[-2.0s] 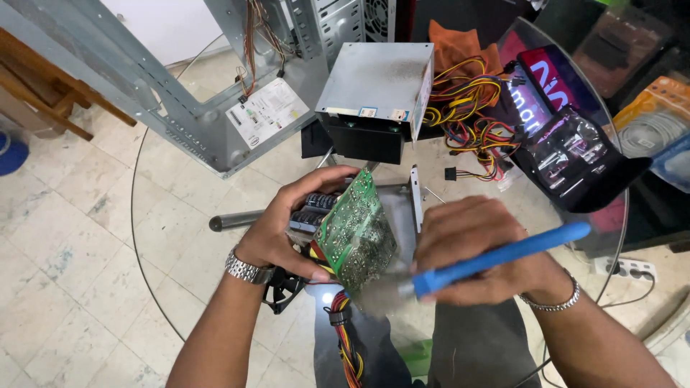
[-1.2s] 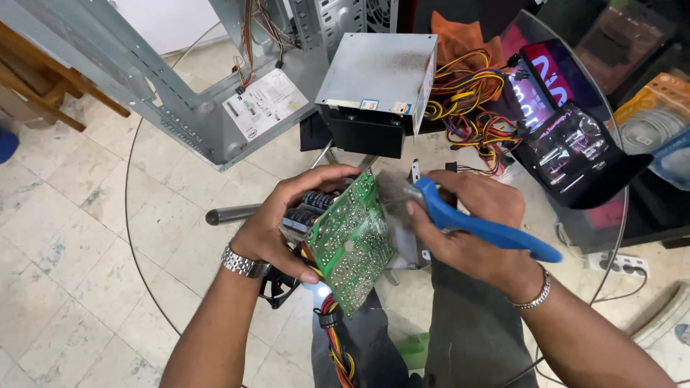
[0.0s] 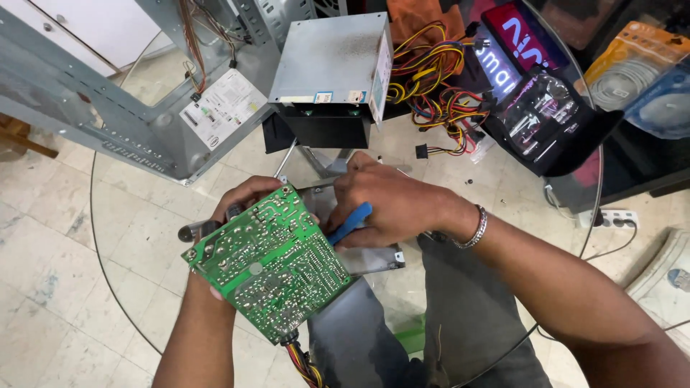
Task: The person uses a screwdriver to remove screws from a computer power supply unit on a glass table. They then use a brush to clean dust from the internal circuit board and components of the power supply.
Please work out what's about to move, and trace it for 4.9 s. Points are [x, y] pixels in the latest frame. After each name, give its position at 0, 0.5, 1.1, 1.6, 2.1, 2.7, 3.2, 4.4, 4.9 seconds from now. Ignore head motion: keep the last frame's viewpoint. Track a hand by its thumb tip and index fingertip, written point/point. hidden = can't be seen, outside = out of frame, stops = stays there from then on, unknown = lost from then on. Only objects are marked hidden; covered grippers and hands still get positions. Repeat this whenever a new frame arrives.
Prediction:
blue-handled paintbrush: [345, 227] [341, 214] [358, 210] [368, 247] [348, 229] [445, 196] [397, 254] [445, 157] [426, 241]
power supply circuit board with wires: [268, 261] [275, 262] [276, 261] [270, 257] [272, 263] [278, 252] [305, 234] stops
left hand: [217, 294]/[292, 188] [215, 307]/[291, 192] [216, 297]/[287, 177] [217, 294]/[282, 178] [210, 265]/[286, 176] [227, 288]/[286, 171] [275, 286]/[304, 164] [278, 279]/[300, 159] [278, 277]/[300, 158]
right hand: [330, 237]/[328, 227] [345, 225]/[351, 216] [358, 233]/[370, 228] [355, 273]/[366, 261] [339, 263]/[354, 252] [413, 216]/[402, 197] [380, 261]/[369, 239] [410, 175]/[411, 138] [408, 259]/[386, 233]

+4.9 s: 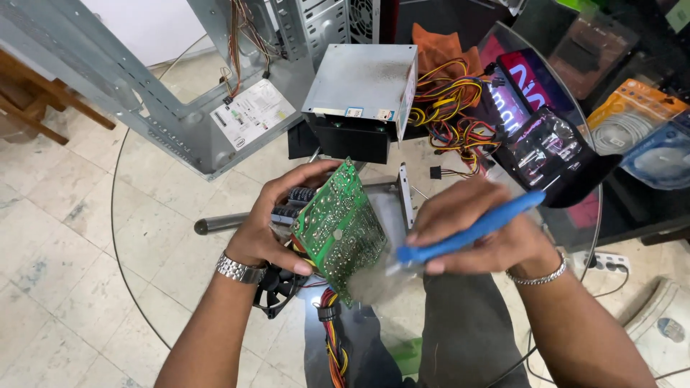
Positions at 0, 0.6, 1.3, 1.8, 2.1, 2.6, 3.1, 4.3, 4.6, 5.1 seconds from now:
blue-handled paintbrush: [447, 246] [452, 194] [441, 293] [441, 245] [463, 268] [432, 310] [433, 302] [443, 189] [439, 217] [410, 180]
power supply circuit board with wires: [336, 228] [335, 228] [334, 226] [338, 228] [340, 228] [349, 219] [352, 213] [355, 217] [360, 215] [364, 217]
left hand: [308, 266]/[335, 162] [309, 267]/[336, 161] [313, 269]/[338, 163] [323, 271]/[341, 166] [334, 272]/[351, 167] [361, 263]/[356, 163] [376, 259]/[346, 158] [387, 256]/[336, 156] [391, 256]/[338, 157] [393, 255]/[333, 151]
right hand: [429, 261]/[411, 235] [426, 222]/[419, 200] [418, 311]/[401, 299] [422, 275]/[410, 261] [435, 298]/[432, 281] [411, 304]/[420, 299] [411, 290]/[420, 289] [389, 184]/[403, 193] [396, 223]/[418, 232] [388, 205]/[373, 181]

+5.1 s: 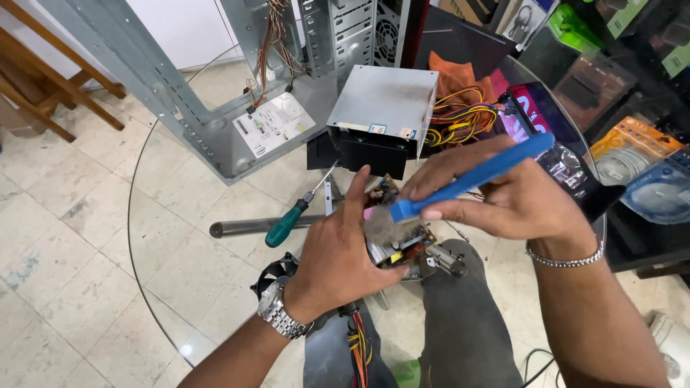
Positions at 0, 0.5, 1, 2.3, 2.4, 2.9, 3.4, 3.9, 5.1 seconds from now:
blue-handled paintbrush: [447, 193] [426, 159] [442, 142] [454, 199] [446, 211] [469, 140] [477, 137] [449, 181] [448, 157]
left hand: [413, 267]/[364, 164] [411, 269]/[358, 160] [411, 268]/[352, 158] [409, 264]/[363, 166] [409, 264]/[363, 166] [412, 262]/[364, 166] [413, 263]/[358, 163] [414, 259]/[360, 169] [415, 259]/[377, 200]
right hand: [426, 214]/[410, 192] [414, 174]/[399, 170] [413, 146]/[428, 150] [444, 217]/[429, 207] [438, 216]/[434, 208] [442, 143]/[453, 136] [443, 150]/[450, 146] [407, 184]/[416, 169] [409, 190]/[411, 139]

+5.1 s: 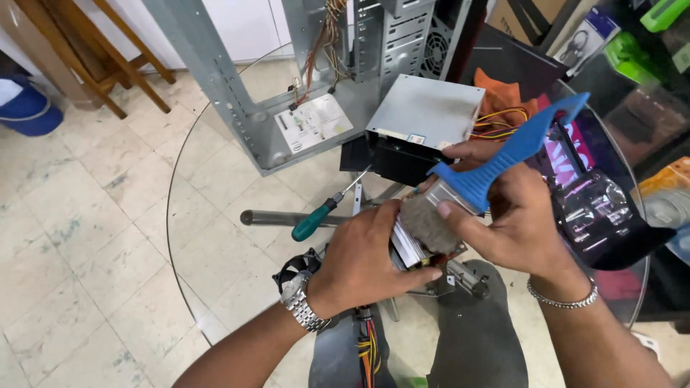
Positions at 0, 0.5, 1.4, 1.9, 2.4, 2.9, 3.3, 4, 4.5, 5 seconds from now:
blue-handled paintbrush: [487, 175] [498, 182] [559, 155] [527, 150] [522, 147] [509, 182] [524, 217] [442, 196] [444, 200] [463, 190]
power supply circuit board with wires: [418, 235] [412, 233] [405, 226] [413, 255] [423, 272] [414, 251] [385, 215] [378, 213] [385, 214] [400, 213]
left hand: [438, 272]/[406, 209] [433, 268]/[409, 211] [409, 242]/[388, 199] [407, 286]/[410, 221] [421, 311]/[430, 247] [428, 291]/[408, 218] [410, 236]/[385, 177] [393, 210]/[360, 181] [406, 231]/[372, 176] [382, 237]/[358, 142]
right hand: [443, 202]/[452, 152] [441, 205]/[454, 154] [488, 163]/[523, 119] [479, 163]/[501, 119] [477, 156]/[499, 113] [447, 203]/[464, 165] [459, 206]/[485, 181] [410, 228]/[402, 161] [411, 238]/[408, 175] [439, 241]/[426, 176]

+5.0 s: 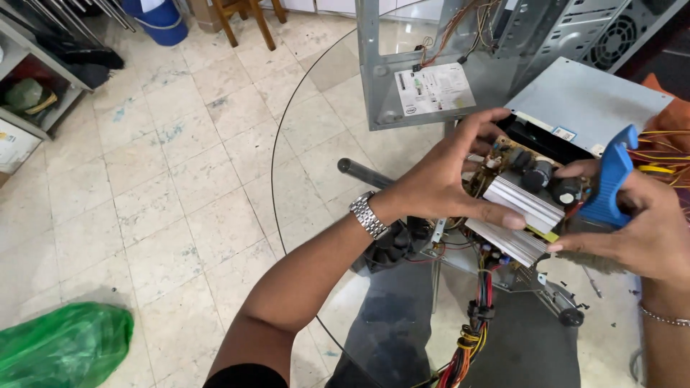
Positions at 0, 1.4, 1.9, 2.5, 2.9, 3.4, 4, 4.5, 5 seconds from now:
blue-handled paintbrush: [606, 203] [466, 297] [444, 308] [461, 302] [485, 305] [479, 296] [468, 288] [475, 273] [548, 288]
power supply circuit board with wires: [523, 205] [496, 198] [496, 197] [499, 195] [499, 199] [495, 196] [491, 193] [492, 192] [496, 202]
left hand: [509, 221]/[509, 116] [525, 208]/[493, 160] [525, 196]/[474, 147] [526, 197]/[493, 155] [528, 203]/[481, 162] [526, 199]/[480, 161] [521, 187]/[471, 132] [524, 188]/[481, 154] [525, 207]/[493, 158]
right hand: [550, 248]/[562, 175] [446, 287]/[448, 267] [425, 297]/[430, 284] [451, 288]/[457, 280] [494, 300]/[485, 295] [484, 272]/[486, 261] [460, 267]/[462, 256] [486, 262]/[480, 242] [511, 277]/[523, 262]

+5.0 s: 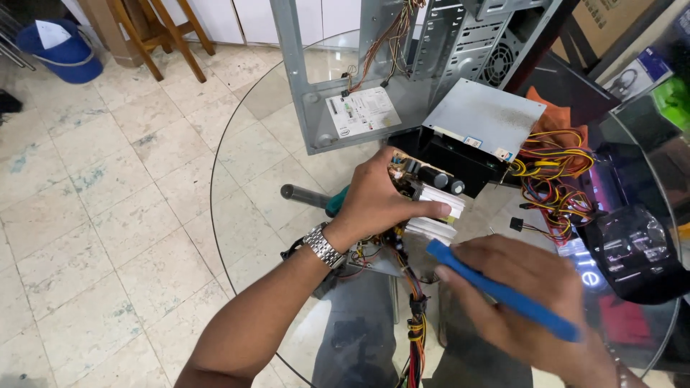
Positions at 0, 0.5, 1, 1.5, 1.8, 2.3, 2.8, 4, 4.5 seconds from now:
blue-handled paintbrush: [474, 278] [510, 166] [482, 188] [476, 171] [427, 209] [399, 261] [380, 241] stops
power supply circuit board with wires: [424, 208] [430, 214] [422, 211] [416, 217] [414, 218] [421, 209] [425, 204] [432, 209] [435, 207]
left hand: [447, 209]/[416, 169] [448, 231]/[429, 174] [441, 234]/[428, 163] [377, 141]/[433, 164] [373, 131]/[433, 168] [377, 133]/[437, 168] [385, 136]/[436, 171] [382, 135]/[435, 164] [387, 139]/[439, 167]
right hand: [443, 274]/[452, 259] [473, 184]/[478, 158] [463, 204]/[443, 182] [448, 191]/[432, 168] [411, 222]/[393, 212] [429, 252]/[394, 256] [382, 240]/[378, 229] [373, 237]/[367, 239] [377, 246]/[376, 241]

